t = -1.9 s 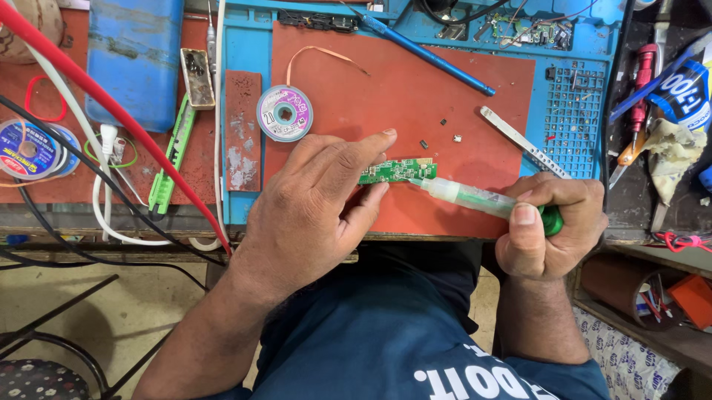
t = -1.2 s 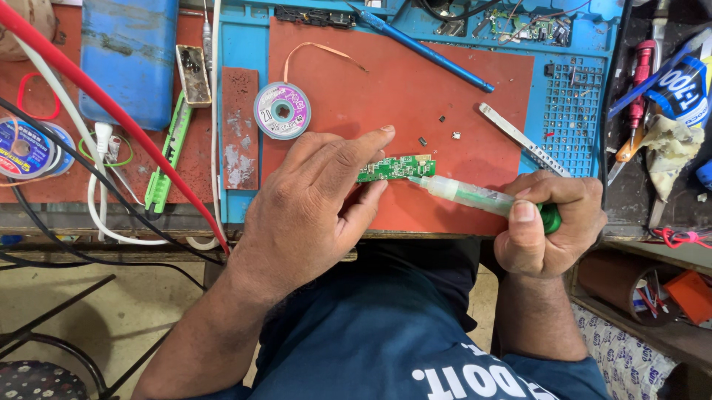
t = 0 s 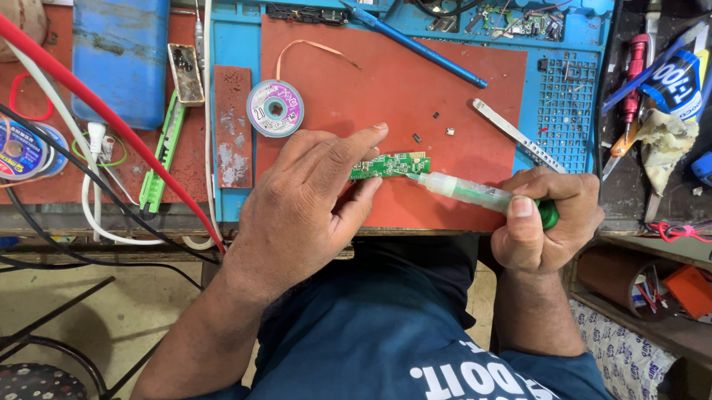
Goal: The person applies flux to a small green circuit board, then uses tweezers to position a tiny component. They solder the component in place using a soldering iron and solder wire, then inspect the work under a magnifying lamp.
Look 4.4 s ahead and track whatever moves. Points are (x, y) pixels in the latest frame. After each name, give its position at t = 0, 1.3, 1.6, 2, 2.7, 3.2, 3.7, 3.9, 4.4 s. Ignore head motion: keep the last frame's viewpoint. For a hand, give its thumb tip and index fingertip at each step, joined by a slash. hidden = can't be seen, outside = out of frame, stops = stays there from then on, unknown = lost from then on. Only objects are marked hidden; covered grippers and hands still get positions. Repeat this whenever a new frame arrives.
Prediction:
flux syringe with green plunger: (481, 194) (476, 195) (475, 196) (474, 196) (472, 193) (479, 193) (477, 194) (523, 208) (616, 145)
small green circuit board: (388, 166) (387, 166) (388, 166) (388, 166) (386, 166) (387, 166) (386, 168) (391, 172) (403, 175)
right hand: (526, 196)/(528, 193) (518, 199)/(524, 192) (517, 198)/(521, 195) (515, 198)/(519, 196) (513, 196)/(519, 192) (522, 195)/(526, 191) (522, 197)/(529, 194) (585, 218)/(599, 209) (614, 169)/(645, 167)

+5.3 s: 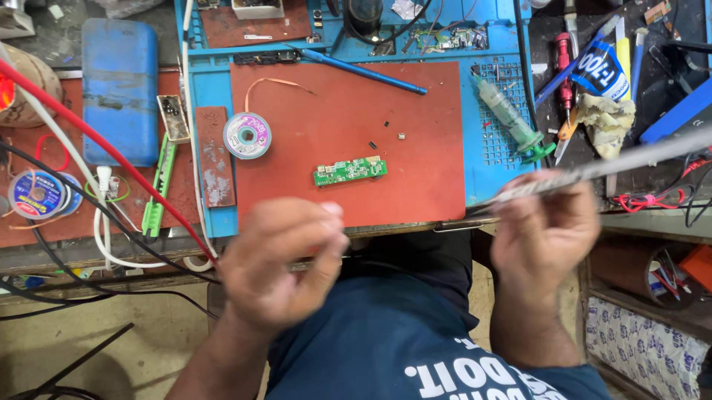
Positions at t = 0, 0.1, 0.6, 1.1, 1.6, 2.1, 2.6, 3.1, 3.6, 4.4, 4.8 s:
metal tweezers: (601, 169) (502, 246) (493, 300) (494, 307) (480, 320) (509, 195) (473, 151) (491, 149) (474, 153) (504, 133) (473, 173)
tiny black chip: (386, 123) (386, 123) (386, 123) (386, 123) (386, 123) (386, 123) (386, 123) (386, 123) (393, 122) (410, 146) (382, 173)
left hand: (342, 232)/(329, 221) (381, 278)/(363, 252) (338, 279)/(337, 281) (356, 299)/(353, 292) (364, 307)/(359, 299) (338, 262)/(325, 256) (348, 197)/(328, 146) (346, 193)/(331, 136) (342, 190)/(333, 132) (340, 187)/(336, 134) (344, 187)/(341, 139)
right hand: (504, 197)/(526, 187) (446, 248)/(478, 234) (439, 313)/(444, 297) (441, 319)/(450, 311) (436, 337)/(437, 328) (462, 188)/(469, 193) (429, 147)/(440, 134) (446, 140)/(458, 129) (428, 146)/(444, 140) (468, 137)/(502, 124) (419, 178)/(454, 160)

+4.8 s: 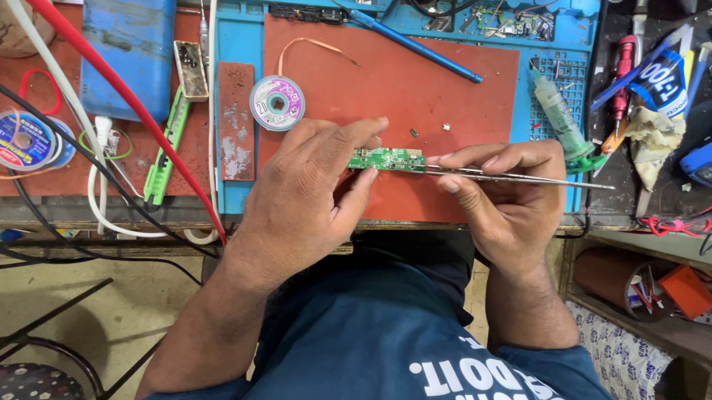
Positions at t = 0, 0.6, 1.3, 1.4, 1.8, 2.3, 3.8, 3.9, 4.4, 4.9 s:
metal tweezers: (512, 178) (505, 172) (515, 171) (525, 170) (569, 119) (555, 145) stops
small green circuit board: (385, 160) (383, 158) (385, 158) (386, 160) (403, 160) (392, 165) stops
dark spool of silver solder: outside outside outside outside outside outside outside outside (292, 318) (397, 295)
left hand: (372, 175)/(380, 121) (369, 177)/(380, 164) (367, 177)/(381, 159) (370, 174)/(380, 154) (382, 176)/(390, 133) (438, 338)/(445, 292) outside outside (311, 323)/(303, 269) (408, 295)/(418, 265)
right hand: (453, 176)/(498, 162) (446, 172)/(487, 163) (458, 170)/(502, 164) (478, 165)/(524, 158) (563, 163)/(585, 136) (557, 399)/(520, 347) (424, 286)/(434, 284) (425, 285)/(433, 283) (414, 302)/(416, 278) (434, 242)/(437, 228)

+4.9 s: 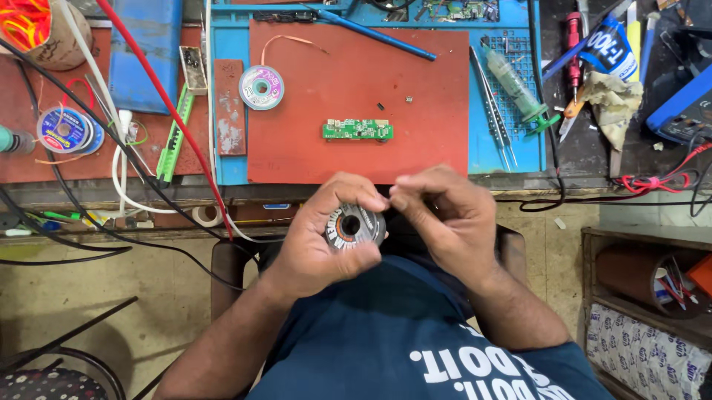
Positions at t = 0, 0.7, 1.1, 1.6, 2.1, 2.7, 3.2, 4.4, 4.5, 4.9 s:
dark spool of silver solder: (355, 228) (294, 194) hidden hidden hidden outside outside hidden hidden hidden
thin length of solder wire: hidden (403, 175) hidden hidden hidden hidden (435, 240) (402, 230) (381, 226) (392, 240)
left hand: (373, 242)/(378, 211) (301, 207)/(332, 166) (258, 227)/(297, 190) (219, 202)/(251, 163) (152, 189)/(176, 151) outside outside (396, 234)/(393, 227) (390, 231)/(391, 228) (398, 253)/(395, 241)
right hand: (399, 200)/(399, 185) (479, 174)/(509, 171) (531, 183)/(574, 184) (543, 187)/(586, 187) (544, 193)/(585, 194) (536, 213)/(573, 213) (492, 242)/(507, 233) (423, 234)/(457, 225) (451, 216)/(488, 210) (412, 246)/(430, 234)

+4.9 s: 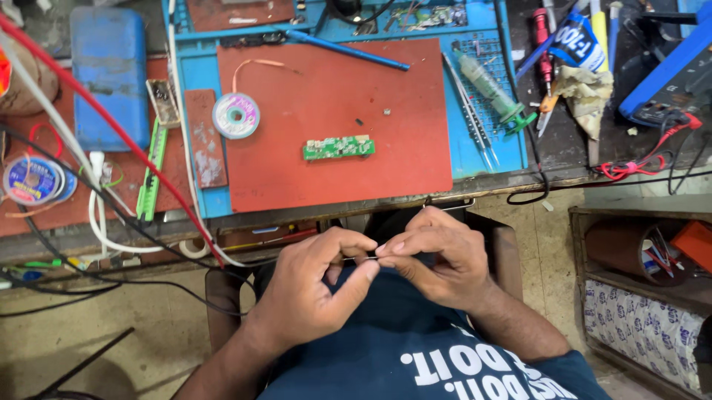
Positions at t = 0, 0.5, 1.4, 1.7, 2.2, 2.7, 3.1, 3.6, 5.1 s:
thin length of solder wire: (362, 258) (388, 263) (297, 203) (319, 221) (377, 266) (316, 168) (320, 158) (322, 155) hidden
orange soldering iron: hidden hidden hidden hidden (419, 249) (434, 172) (429, 193) (419, 189) (404, 195)
left hand: (370, 269)/(365, 258) (382, 269)/(384, 260) (300, 202)/(292, 197) (318, 232)/(309, 227) (372, 276)/(369, 267) (315, 178)/(308, 171) (319, 165)/(310, 171) (322, 161)/(316, 166) unknown
right hand: (383, 260)/(396, 247) (396, 264)/(413, 245) (600, 7)/(612, 6) (607, 107)/(621, 102) (392, 275)/(403, 264) (437, 184)/(437, 156) (416, 186)/(416, 165) (406, 185)/(415, 168) (385, 183)/(386, 170)

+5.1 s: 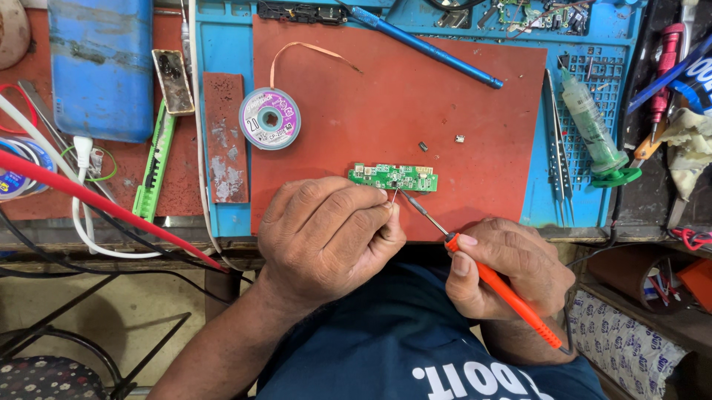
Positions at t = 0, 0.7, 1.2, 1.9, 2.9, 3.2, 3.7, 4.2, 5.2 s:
metal tweezers: (558, 148) (558, 148) (558, 148) (544, 129) (246, 230) (293, 199) (356, 112) (231, 188) (293, 195)
thin length of solder wire: hidden (393, 202) (394, 207) (361, 125) (337, 128) stops
orange soldering iron: (481, 269) (481, 269) (498, 271) (577, 168) (530, 263) (519, 264) (521, 252) (509, 263) (481, 272)
right hand: (458, 244)/(465, 231) (459, 242)/(465, 230) (484, 259)/(496, 238) (545, 160)/(559, 155) (509, 302)/(545, 247) (508, 261)/(511, 232) (511, 247)/(518, 221) (474, 239)/(487, 225) (451, 245)/(461, 239)

